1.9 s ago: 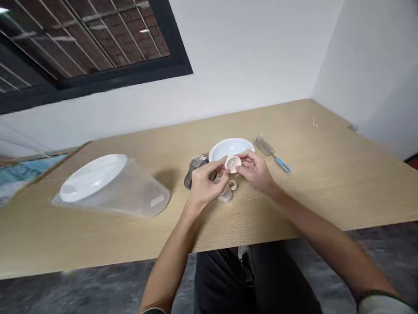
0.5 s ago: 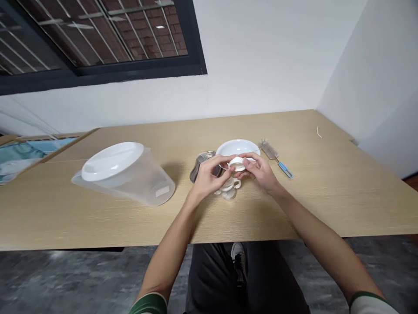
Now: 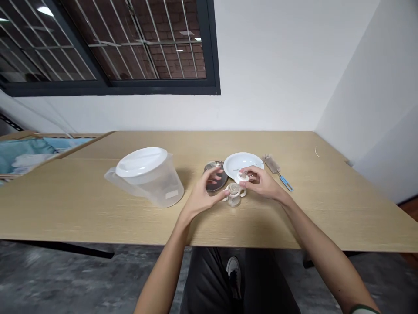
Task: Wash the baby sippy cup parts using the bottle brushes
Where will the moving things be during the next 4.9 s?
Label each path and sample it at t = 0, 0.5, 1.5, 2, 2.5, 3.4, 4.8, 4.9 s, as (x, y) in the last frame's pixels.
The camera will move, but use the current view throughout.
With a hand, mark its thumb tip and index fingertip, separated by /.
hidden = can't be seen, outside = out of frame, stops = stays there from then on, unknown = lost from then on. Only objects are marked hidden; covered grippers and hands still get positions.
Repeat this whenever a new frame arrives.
white screw collar ring: (242, 178) (234, 186) stops
clear silicone spout: (244, 174) (235, 182) hidden hidden hidden hidden hidden hidden
left hand: (229, 191)/(222, 168) (241, 197)/(232, 180) (241, 196)/(230, 180) (243, 196)/(230, 180) (241, 193)/(228, 173) (241, 200)/(232, 175) (242, 196)/(231, 177) (241, 196)/(231, 178)
right hand: (240, 184)/(238, 172) (236, 191)/(228, 183) (236, 193)/(234, 188) (221, 189)/(236, 190) (222, 191)/(239, 187) (239, 194)/(232, 186) (234, 197)/(240, 190) (233, 195)/(239, 191)

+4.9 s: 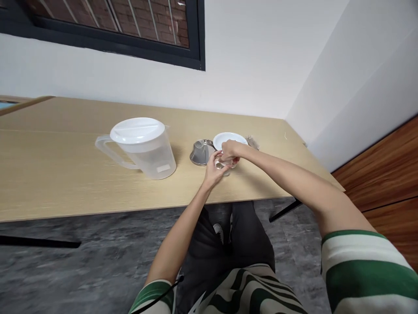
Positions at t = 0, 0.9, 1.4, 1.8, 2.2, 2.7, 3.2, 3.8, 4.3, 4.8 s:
clear plastic dome cap: (198, 147) (198, 147) (198, 147) (198, 147) (197, 140) (208, 136) (235, 144) (228, 153) stops
left hand: (231, 166)/(221, 152) (230, 168)/(220, 152) (230, 168)/(220, 153) (215, 163)/(210, 154) (204, 143)/(198, 138) (209, 138)/(201, 129) (223, 151)/(218, 139) (228, 148)/(232, 146) (227, 148)/(232, 147) (180, 193)/(187, 200)

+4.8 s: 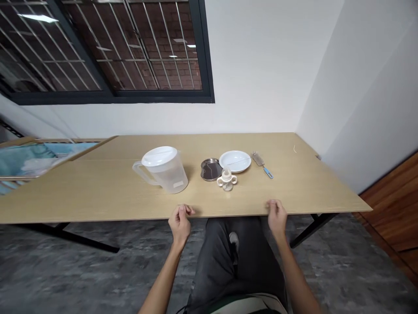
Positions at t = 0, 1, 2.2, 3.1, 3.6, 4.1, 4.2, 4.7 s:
white screw collar ring: (227, 176) (226, 175) (228, 178) (228, 176) (227, 174) (228, 176) (228, 176) (230, 164)
clear silicone spout: (227, 172) (225, 172) (228, 174) (227, 172) (227, 171) (228, 173) (228, 173) (231, 160)
clear plastic dome cap: (227, 173) (224, 170) (240, 156) (239, 163) (229, 155) stops
left hand: (184, 205)/(191, 211) (227, 185)/(226, 176) (233, 185)/(232, 181) (233, 184)/(230, 174) (229, 185)/(229, 180) (232, 184)/(231, 181) (232, 185)/(231, 181) (233, 186)/(232, 171)
right hand: (271, 200)/(267, 203) (220, 176)/(224, 169) (235, 158)/(237, 154) (235, 165)/(239, 165) (221, 178)/(228, 172) (231, 175)/(228, 158) (229, 177)/(226, 159) (231, 166)/(228, 157)

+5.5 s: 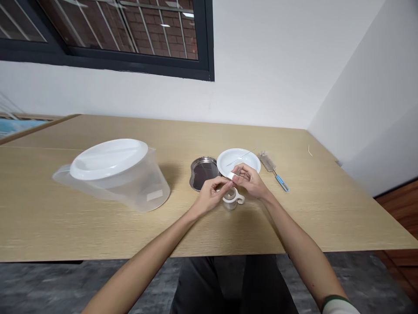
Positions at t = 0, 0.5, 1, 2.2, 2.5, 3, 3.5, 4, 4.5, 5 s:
white screw collar ring: (234, 175) (235, 173) (250, 162) (242, 171) (240, 176) (238, 173) (235, 169) stops
clear silicone spout: (236, 172) (234, 176) (232, 179) (232, 179) (232, 179) (232, 178) (246, 167) (250, 167) (248, 167) (247, 168)
left hand: (232, 185)/(235, 187) (232, 184)/(236, 184) (233, 185)/(235, 184) (232, 184)/(235, 185) (233, 185)/(234, 186) (233, 186)/(234, 187) (238, 194)/(233, 179) (235, 194)/(232, 180) stops
right hand: (233, 179)/(234, 173) (238, 170)/(242, 175) (246, 163)/(247, 163) (239, 170)/(236, 170) (235, 175)/(233, 174) (234, 181)/(229, 172) (255, 164)/(249, 157) (264, 152)/(261, 155) (259, 155)/(257, 163) (259, 158)/(258, 156)

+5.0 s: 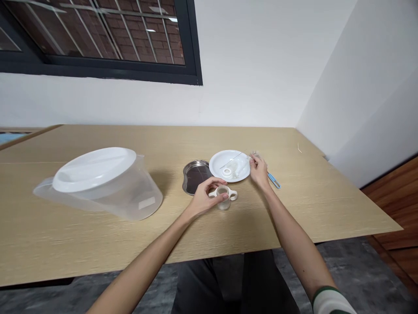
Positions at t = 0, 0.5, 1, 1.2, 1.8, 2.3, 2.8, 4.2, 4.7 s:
left hand: (229, 195)/(226, 184) (228, 195)/(226, 184) (229, 194)/(225, 184) (228, 194)/(225, 184) (229, 194)/(225, 184) (229, 195)/(225, 183) (228, 196)/(225, 183) (228, 206)/(225, 185) (228, 206)/(225, 185)
right hand: (251, 159)/(249, 156) (253, 162)/(249, 156) (250, 164)/(245, 162) (249, 166)/(245, 163) (246, 169)/(241, 163) (245, 169)/(242, 160) (247, 167)/(243, 160) (250, 161)/(243, 163) (250, 161)/(244, 163)

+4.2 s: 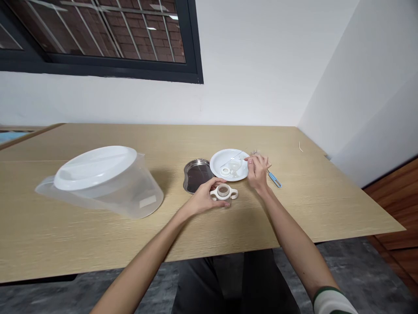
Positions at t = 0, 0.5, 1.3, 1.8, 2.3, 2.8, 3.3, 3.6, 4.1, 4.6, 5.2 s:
right hand: (251, 160)/(244, 162) (251, 160)/(244, 162) (251, 160)/(244, 162) (251, 160)/(244, 162) (250, 160)/(244, 163) (250, 160)/(244, 163) (227, 189)/(231, 182) (227, 198)/(227, 184) (231, 197)/(223, 182) (233, 195)/(223, 180) (232, 200)/(221, 181)

